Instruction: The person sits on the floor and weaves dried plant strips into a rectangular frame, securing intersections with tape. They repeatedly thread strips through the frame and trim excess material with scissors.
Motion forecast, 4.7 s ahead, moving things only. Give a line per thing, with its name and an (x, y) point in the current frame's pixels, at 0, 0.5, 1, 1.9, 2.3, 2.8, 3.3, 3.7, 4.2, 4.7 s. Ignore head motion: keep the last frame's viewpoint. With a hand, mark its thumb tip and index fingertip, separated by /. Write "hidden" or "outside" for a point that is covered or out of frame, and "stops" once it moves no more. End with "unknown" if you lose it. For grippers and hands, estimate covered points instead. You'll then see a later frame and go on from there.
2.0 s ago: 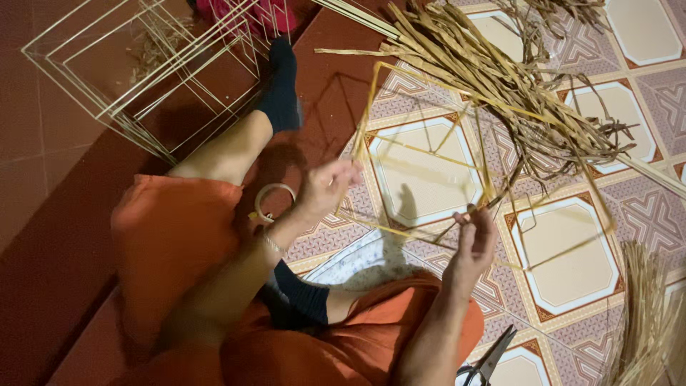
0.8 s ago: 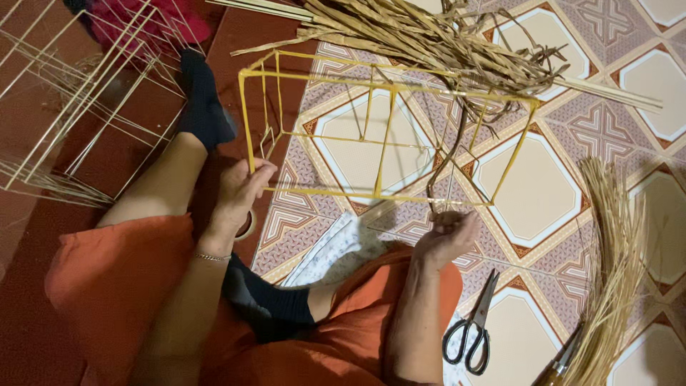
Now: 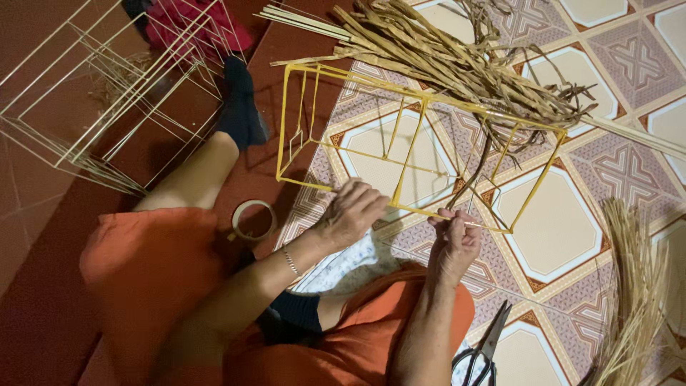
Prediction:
yellow rectangular wire frame: (413, 146) (407, 144) (401, 144) (412, 144) (414, 145) (413, 145) (414, 144) (407, 145) (416, 152) (420, 159)
left hand: (379, 209)/(387, 201) (384, 198)/(378, 197) (379, 191)/(375, 184) (375, 190)/(369, 168) (284, 162)/(282, 157) (287, 168)/(295, 180) (329, 189)/(321, 189) (354, 188)/(349, 185) (332, 194)/(320, 193) (339, 223)/(322, 216)
right hand: (460, 220)/(460, 214) (452, 225)/(450, 218) (439, 226)/(440, 217) (444, 223)/(441, 215) (443, 225)/(443, 216) (444, 226)/(442, 219) (446, 228)/(445, 218) (448, 227)/(445, 220) (461, 232)/(460, 224) (472, 231)/(474, 232)

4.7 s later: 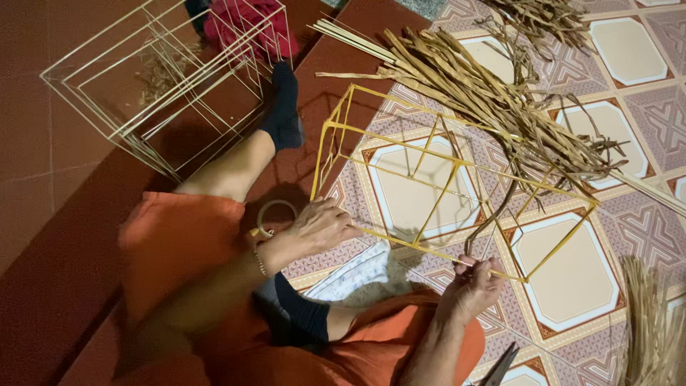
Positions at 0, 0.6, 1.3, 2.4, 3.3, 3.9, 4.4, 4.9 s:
yellow rectangular wire frame: (445, 184) (444, 186) (449, 194) (441, 180) (436, 155) (431, 176) (430, 160) (430, 162)
left hand: (358, 236)/(341, 227) (321, 188)/(322, 195) (320, 195)/(326, 199) (338, 237)/(342, 233) (393, 255)/(379, 261) (358, 236)/(368, 237) (364, 243)/(371, 243) (384, 255)/(383, 253)
right hand: (488, 262)/(490, 263) (491, 262)/(494, 263) (499, 269)/(495, 263) (474, 248)/(478, 247) (414, 242)/(403, 229) (475, 263)/(462, 261) (492, 240)/(478, 243) (517, 259)/(499, 244)

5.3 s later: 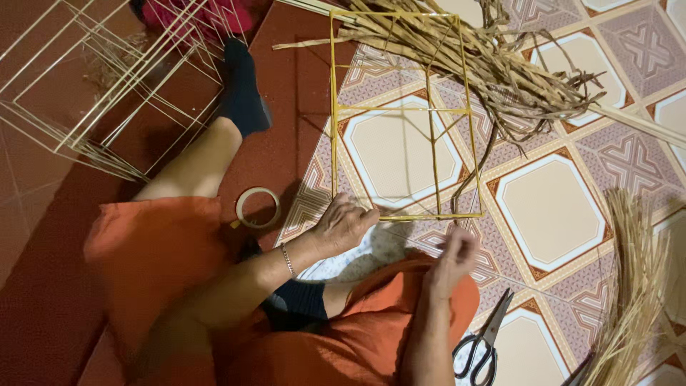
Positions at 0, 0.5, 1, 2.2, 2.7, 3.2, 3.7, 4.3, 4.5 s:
yellow rectangular wire frame: (405, 118) (403, 117) (407, 98) (403, 115) (392, 119) stops
left hand: (370, 218)/(373, 214) (385, 217)/(383, 217) (383, 176)/(385, 178) (395, 212)/(394, 210) (393, 212)/(391, 212) (319, 123)/(338, 137) (334, 120)/(336, 130) (331, 105)/(332, 107) (334, 110)/(338, 106)
right hand: (458, 227)/(456, 229) (405, 214)/(402, 207) (411, 216)/(415, 205) (384, 217)/(394, 211) (380, 219)/(392, 203) (417, 211)/(393, 208) stops

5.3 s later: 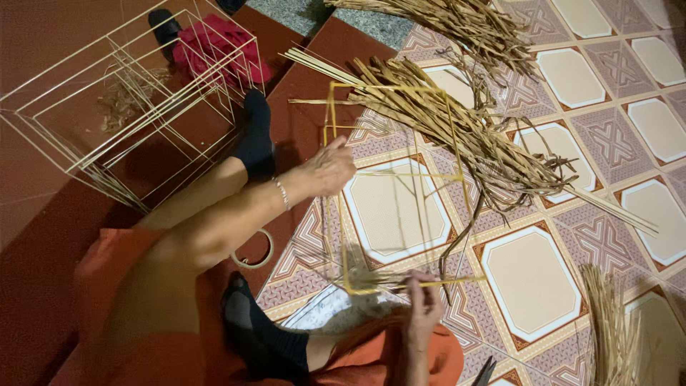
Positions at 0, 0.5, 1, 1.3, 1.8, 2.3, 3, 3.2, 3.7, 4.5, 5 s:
yellow rectangular wire frame: (399, 188) (403, 188) (415, 201) (417, 199) (417, 206) (418, 205) (416, 203) (415, 203) (422, 206) (425, 202) (426, 210)
left hand: (337, 173)/(330, 182) (374, 211)/(370, 220) (385, 241)/(388, 238) (388, 251)/(380, 246) (391, 265)/(381, 254) (388, 261)/(387, 257) (389, 254)/(382, 245) (385, 249)/(381, 249) (370, 249)/(365, 235) (313, 209)/(312, 195) (329, 223)/(330, 219)
right hand: (414, 280)/(413, 271) (498, 260)/(504, 250) (413, 246)/(414, 241) (419, 217)/(424, 216) (434, 147)/(439, 157) (438, 152)/(423, 163) (402, 247)/(406, 247) (398, 250)/(403, 249) (404, 248)/(404, 256) (406, 249)/(407, 256) (418, 257)/(419, 255)

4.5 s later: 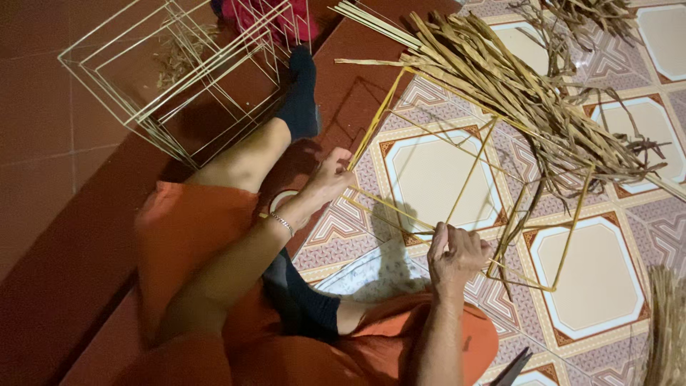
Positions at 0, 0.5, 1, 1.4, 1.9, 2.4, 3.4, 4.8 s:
yellow rectangular wire frame: (469, 177) (470, 184) (469, 189) stops
left hand: (349, 176)/(349, 162) (364, 191)/(366, 186) (375, 218)/(366, 225) (388, 234)/(377, 238) (363, 143)/(367, 145) (382, 143)/(384, 153) (391, 117)/(384, 129) (382, 118)/(382, 135)
right hand: (443, 224)/(443, 231) (456, 233)/(456, 231) (456, 244)/(442, 234) (474, 249)/(455, 245) stops

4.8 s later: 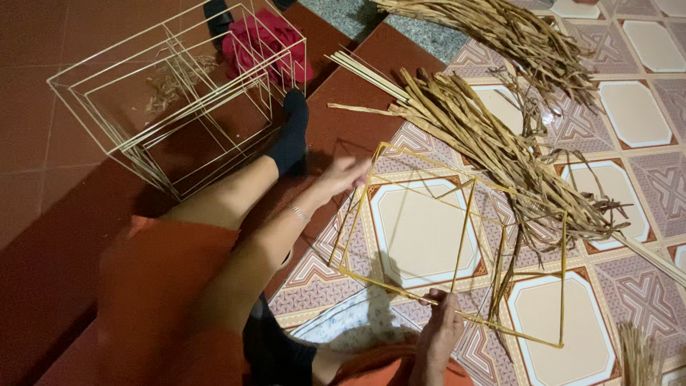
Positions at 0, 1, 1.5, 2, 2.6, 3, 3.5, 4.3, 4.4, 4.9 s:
yellow rectangular wire frame: (456, 241) (452, 244) (452, 243) (453, 246) (451, 244) (467, 248) (435, 257) (453, 257) (450, 260) (442, 245)
left hand: (370, 162)/(369, 177) (360, 204)/(363, 211) (351, 209)/(358, 211) (358, 207)/(355, 212) (352, 214)/(348, 214) (372, 225)/(356, 230) (382, 274)/(372, 270) (441, 283)/(431, 299) (430, 283)/(435, 283) (429, 273)/(413, 274)
right hand: (455, 300)/(438, 295) (451, 300)/(433, 294) (453, 298)/(433, 292) (452, 300)/(431, 292) (451, 298)/(431, 293) (511, 333)/(488, 322) (576, 348)/(541, 340) (496, 376)/(472, 347) (491, 369)/(467, 343) (489, 334)/(464, 333)

